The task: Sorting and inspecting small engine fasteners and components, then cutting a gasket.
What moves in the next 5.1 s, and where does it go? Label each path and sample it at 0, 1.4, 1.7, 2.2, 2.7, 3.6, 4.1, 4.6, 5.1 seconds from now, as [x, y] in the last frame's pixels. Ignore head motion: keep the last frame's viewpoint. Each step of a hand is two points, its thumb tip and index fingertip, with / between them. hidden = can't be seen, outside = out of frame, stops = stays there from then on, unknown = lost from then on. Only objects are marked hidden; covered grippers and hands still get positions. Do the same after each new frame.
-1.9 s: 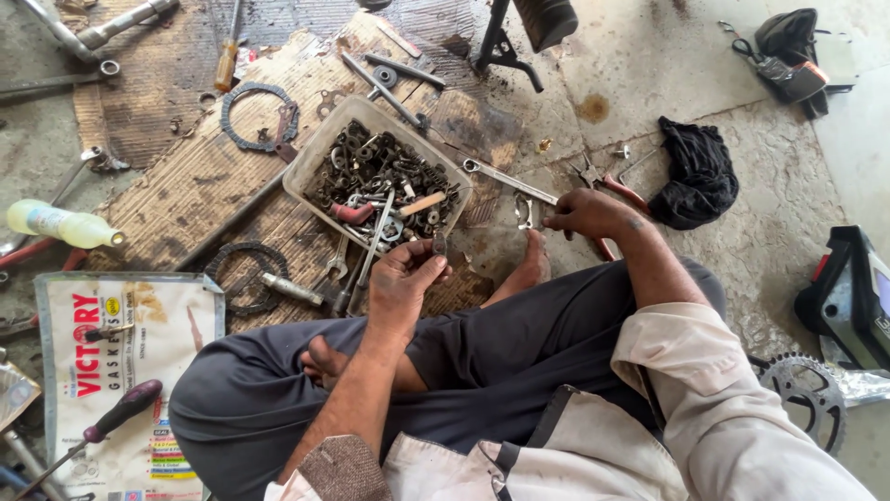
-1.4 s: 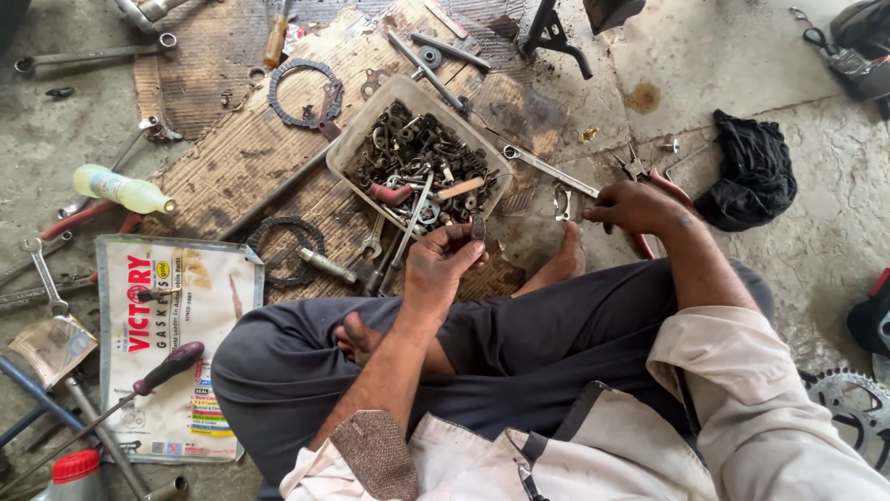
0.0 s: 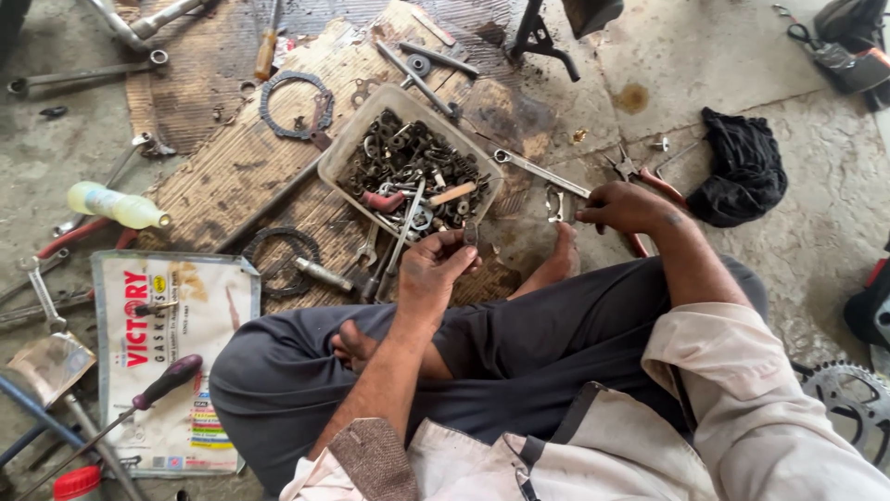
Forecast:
right hand: [580, 215]/[591, 218] [579, 219]/[588, 220] [575, 220]/[583, 223] [576, 219]/[583, 222] [574, 217]/[585, 222] [581, 214]/[575, 214] stops

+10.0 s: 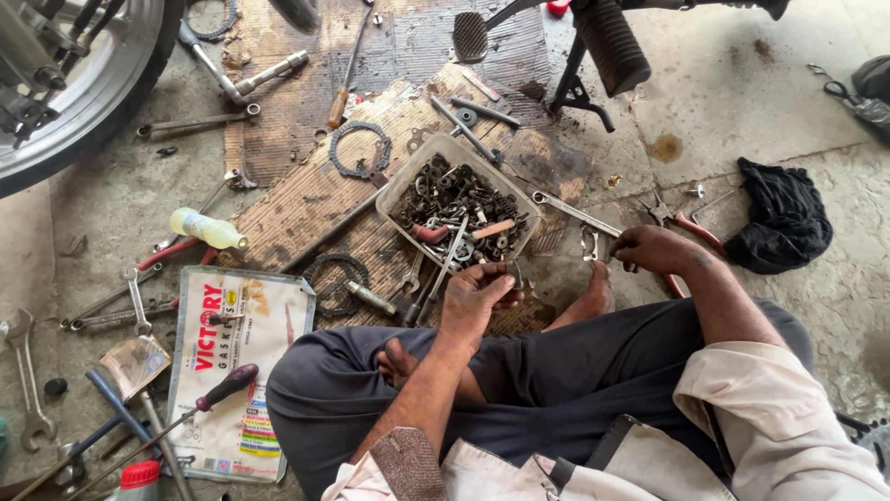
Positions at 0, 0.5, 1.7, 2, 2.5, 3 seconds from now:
small dark gasket piece: [513, 273] [498, 280] [477, 279] [458, 275] [487, 282] [487, 282]
left hand: [508, 276]/[511, 272] [492, 282]/[496, 275] [472, 283]/[475, 278] [455, 272]/[456, 268] [480, 279]/[482, 277] [482, 281]/[485, 279]
right hand: [617, 254]/[613, 253] [727, 246]/[723, 241] unknown

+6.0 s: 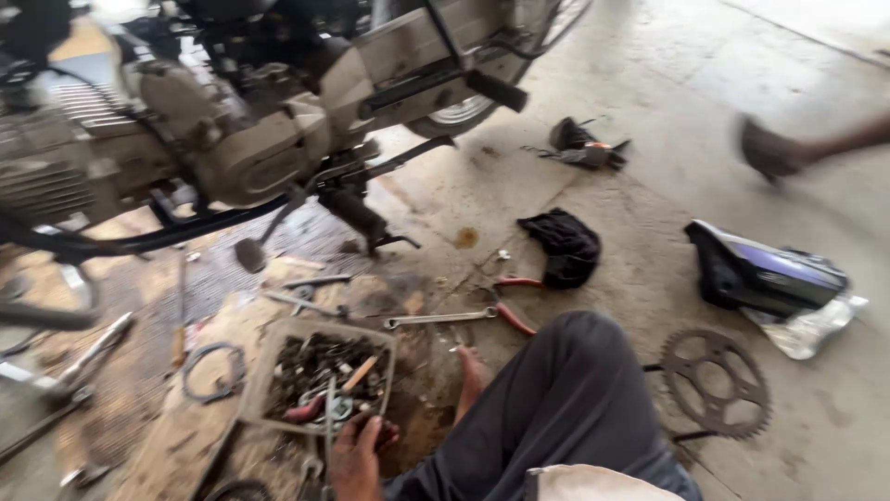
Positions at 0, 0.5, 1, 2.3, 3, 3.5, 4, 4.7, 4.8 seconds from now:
small dark gasket piece: [378, 417] hidden hidden hidden hidden hidden [396, 379] [418, 371] [417, 371]
large brass-handled scissors: hidden outside [690, 185] [436, 417] [405, 411] [445, 368] [447, 383] [435, 376] [434, 376]

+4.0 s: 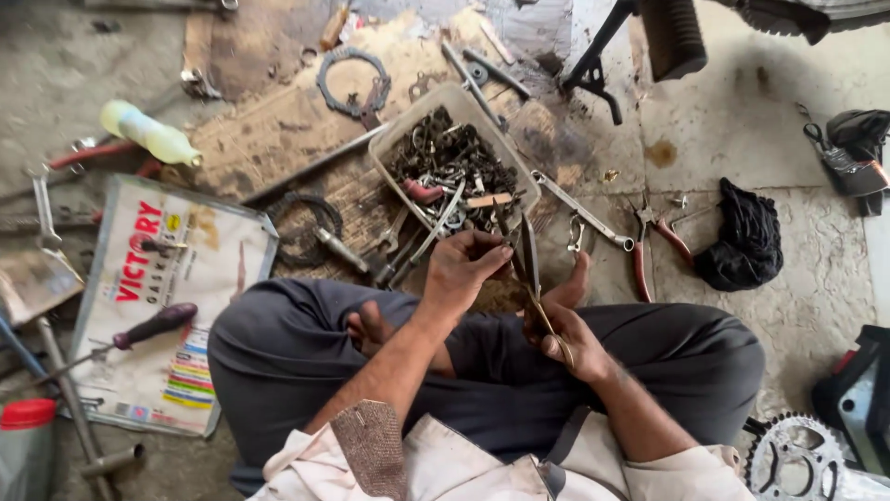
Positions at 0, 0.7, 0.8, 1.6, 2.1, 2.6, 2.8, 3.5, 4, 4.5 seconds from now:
small dark gasket piece: [508, 244] [528, 256] [528, 255] [526, 256] [524, 255] [521, 257] [523, 261] [522, 263] [521, 256] [516, 253]
left hand: [504, 248]/[504, 245] [525, 259]/[522, 260] [524, 258]/[522, 260] [525, 261]/[517, 265] [524, 263]/[515, 266] [521, 264]/[513, 267] [523, 268]/[515, 271] [522, 271]/[516, 275] [521, 270]/[515, 269] [516, 257]/[511, 266]
right hand: [550, 345]/[523, 316] [556, 334]/[527, 313] [555, 334]/[532, 318] [538, 337]/[536, 329] [537, 341]/[540, 332] [533, 341]/[545, 333] [539, 340]/[543, 332] [530, 340]/[543, 335] [531, 336]/[541, 332] [527, 335]/[526, 313]

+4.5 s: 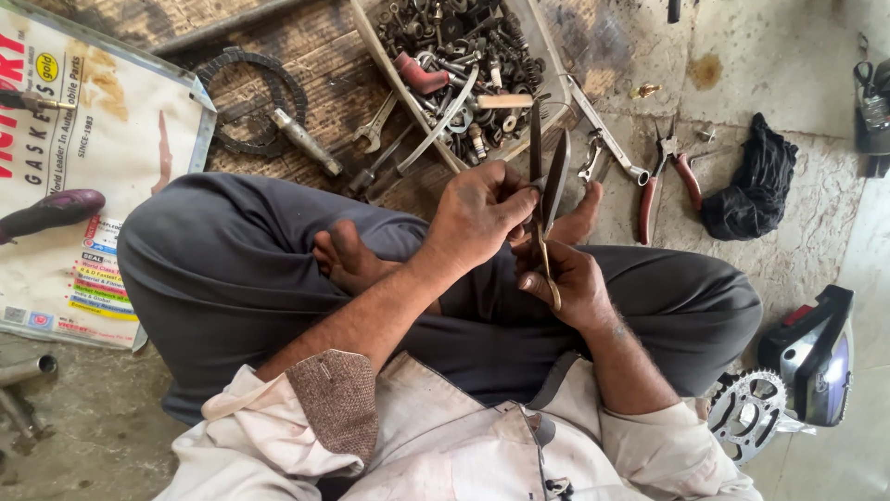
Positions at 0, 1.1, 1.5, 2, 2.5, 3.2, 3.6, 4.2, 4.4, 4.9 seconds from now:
right hand: [521, 281]/[520, 251] [534, 285]/[523, 266] [527, 287]/[524, 274] [528, 288]/[527, 284] [540, 289]/[525, 280] [543, 289]/[516, 269] [541, 293]/[520, 282] [530, 286]/[525, 285] [542, 289]/[526, 282] [545, 297]/[522, 279]

